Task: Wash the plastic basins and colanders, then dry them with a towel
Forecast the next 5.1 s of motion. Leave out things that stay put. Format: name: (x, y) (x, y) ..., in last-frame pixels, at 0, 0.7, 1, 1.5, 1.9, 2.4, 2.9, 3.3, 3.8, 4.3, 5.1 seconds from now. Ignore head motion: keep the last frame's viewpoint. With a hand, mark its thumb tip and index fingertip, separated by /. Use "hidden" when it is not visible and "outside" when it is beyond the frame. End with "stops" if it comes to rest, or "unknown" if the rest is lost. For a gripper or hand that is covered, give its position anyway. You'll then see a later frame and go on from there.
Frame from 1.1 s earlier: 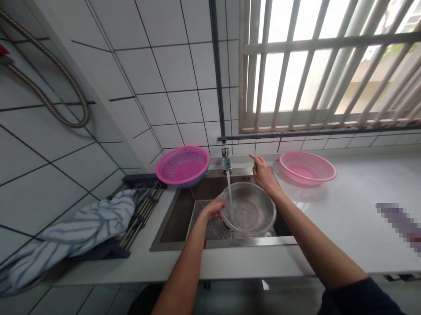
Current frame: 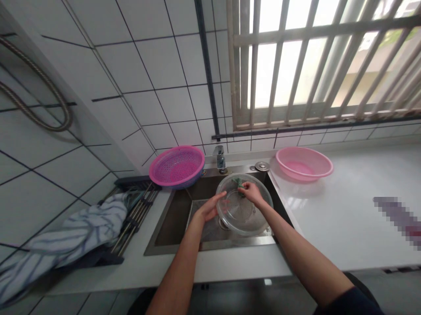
steel mesh colander: (244, 205) (246, 201) (249, 200) (248, 200) (245, 199) (237, 193) (237, 193) (240, 193) (247, 204) (249, 195) (251, 201)
green scouring cloth: (238, 185) (228, 189) (227, 189) (228, 190) (228, 213) (240, 215) (238, 213) (230, 214) (230, 217) (235, 193) (231, 199)
left hand: (226, 194)/(229, 192) (226, 188)/(232, 188) (224, 186)/(232, 187) (225, 186)/(233, 187) (224, 187)/(229, 187) (220, 186)/(218, 178) (221, 186)/(219, 178) (226, 189)/(225, 179) (232, 194)/(232, 182) (239, 204)/(231, 184) (235, 212)/(236, 193)
right hand: (238, 189)/(240, 189) (232, 192)/(230, 183) (230, 192)/(227, 187) (229, 190)/(228, 184) (225, 212)/(225, 209) (241, 216)/(237, 214) (241, 212)/(237, 212) (227, 211)/(224, 209) (228, 212)/(230, 209) (234, 189)/(235, 185) (231, 195)/(231, 192)

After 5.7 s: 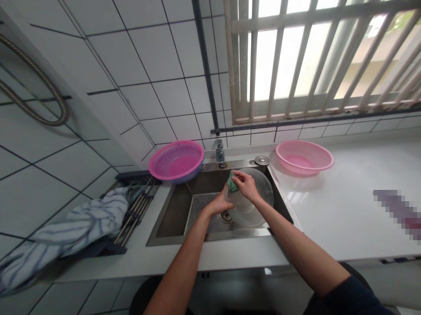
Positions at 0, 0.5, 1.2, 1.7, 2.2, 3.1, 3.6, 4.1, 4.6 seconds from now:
green scouring cloth: (233, 183) (238, 181) (229, 204) (229, 200) (235, 200) (231, 183) (225, 189) (233, 181) (229, 188)
left hand: (233, 205)/(237, 188) (233, 196)/(230, 174) (229, 182)/(230, 180) (225, 181)/(227, 177) (229, 185)/(233, 181) (226, 181)/(228, 177) (225, 186)/(224, 174) (229, 190)/(231, 178) (230, 200)/(233, 182)
right hand: (233, 178)/(232, 173) (243, 175)/(244, 172) (226, 199)/(225, 200) (230, 191)/(231, 184) (230, 190)/(231, 189) (234, 181)/(232, 174) (226, 191)/(228, 183) (243, 169)/(242, 177) (229, 182)/(230, 184)

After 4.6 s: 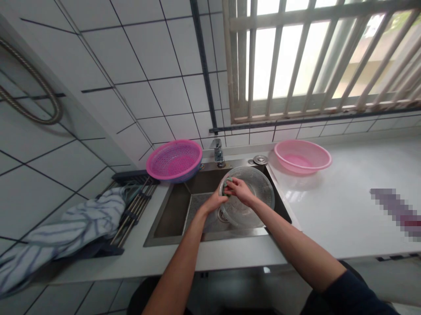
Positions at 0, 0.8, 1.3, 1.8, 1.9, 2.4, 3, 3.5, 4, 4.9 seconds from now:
green scouring cloth: (226, 188) (237, 180) (233, 183) (224, 195) (229, 186) (225, 197) (225, 194) (223, 196) (226, 190) (230, 184)
left hand: (228, 200)/(231, 181) (230, 202)/(231, 177) (230, 201)/(231, 177) (226, 184)/(229, 179) (227, 184)/(230, 178) (226, 183)/(230, 179) (226, 185)/(230, 179) (225, 184)/(228, 178) (232, 197)/(229, 181) (230, 204)/(232, 188)
right hand: (226, 181)/(227, 184) (242, 170)/(244, 174) (234, 174)/(236, 177) (223, 188)/(225, 190) (229, 179)/(230, 181) (223, 188)/(224, 191) (225, 185)/(227, 188) (223, 190)/(226, 192) (225, 186)/(227, 187) (233, 177)/(234, 180)

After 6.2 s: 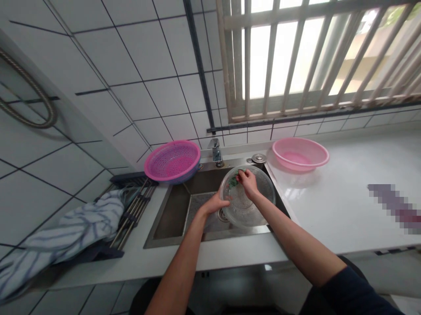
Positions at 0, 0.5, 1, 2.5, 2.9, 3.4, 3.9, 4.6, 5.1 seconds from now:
green scouring cloth: (234, 180) (233, 181) (228, 187) (224, 191) (226, 188) (229, 187) (234, 182) (228, 186) (223, 192)
right hand: (236, 172)/(237, 175) (234, 172)/(235, 176) (230, 177)/(232, 181) (222, 192)/(224, 194) (225, 186)/(227, 188) (227, 184)/(229, 186) (237, 172)/(238, 175) (230, 178)/(231, 180) (222, 191)/(223, 193)

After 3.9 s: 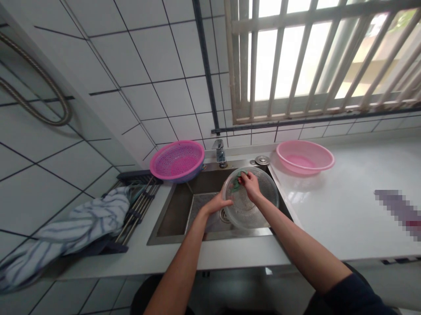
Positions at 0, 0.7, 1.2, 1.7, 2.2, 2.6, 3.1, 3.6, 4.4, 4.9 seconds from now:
green scouring cloth: (237, 183) (232, 187) (226, 192) (226, 194) (227, 191) (241, 186) (226, 192) (240, 184) (228, 189) (237, 181)
left hand: (234, 203)/(234, 183) (230, 203)/(233, 184) (230, 204)/(234, 190) (230, 204)/(234, 194) (231, 204)/(235, 191) (232, 204)/(234, 184) (229, 198)/(228, 182) (232, 201)/(230, 178) (230, 204)/(233, 185) (231, 204)/(231, 181)
right hand: (240, 173)/(241, 176) (234, 178)/(235, 181) (225, 192)/(227, 194) (224, 198)/(226, 199) (226, 191)/(228, 193) (239, 174)/(240, 177) (226, 196)/(227, 198) (238, 174)/(238, 176) (228, 188)/(229, 190) (241, 173)/(241, 177)

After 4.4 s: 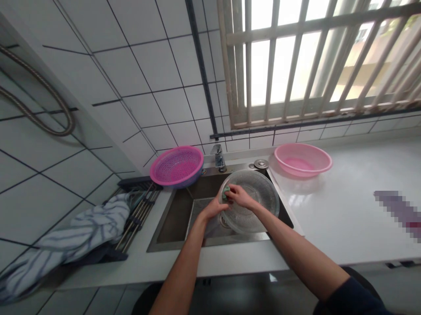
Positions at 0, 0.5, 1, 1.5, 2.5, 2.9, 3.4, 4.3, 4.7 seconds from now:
green scouring cloth: (227, 193) (236, 185) (235, 187) (229, 194) (223, 195) (240, 190) (240, 190) (227, 196) (226, 194)
left hand: (229, 208)/(232, 189) (230, 208)/(231, 185) (230, 208)/(231, 185) (229, 207)/(230, 185) (228, 205)/(227, 182) (230, 209)/(231, 186) (230, 208)/(232, 186) stops
right hand: (227, 192)/(228, 194) (240, 177)/(239, 180) (236, 180)/(237, 183) (231, 186)/(232, 189) (222, 197)/(224, 199) (238, 177)/(239, 180) (237, 178)/(238, 182) (226, 189)/(228, 191) (226, 189)/(228, 192)

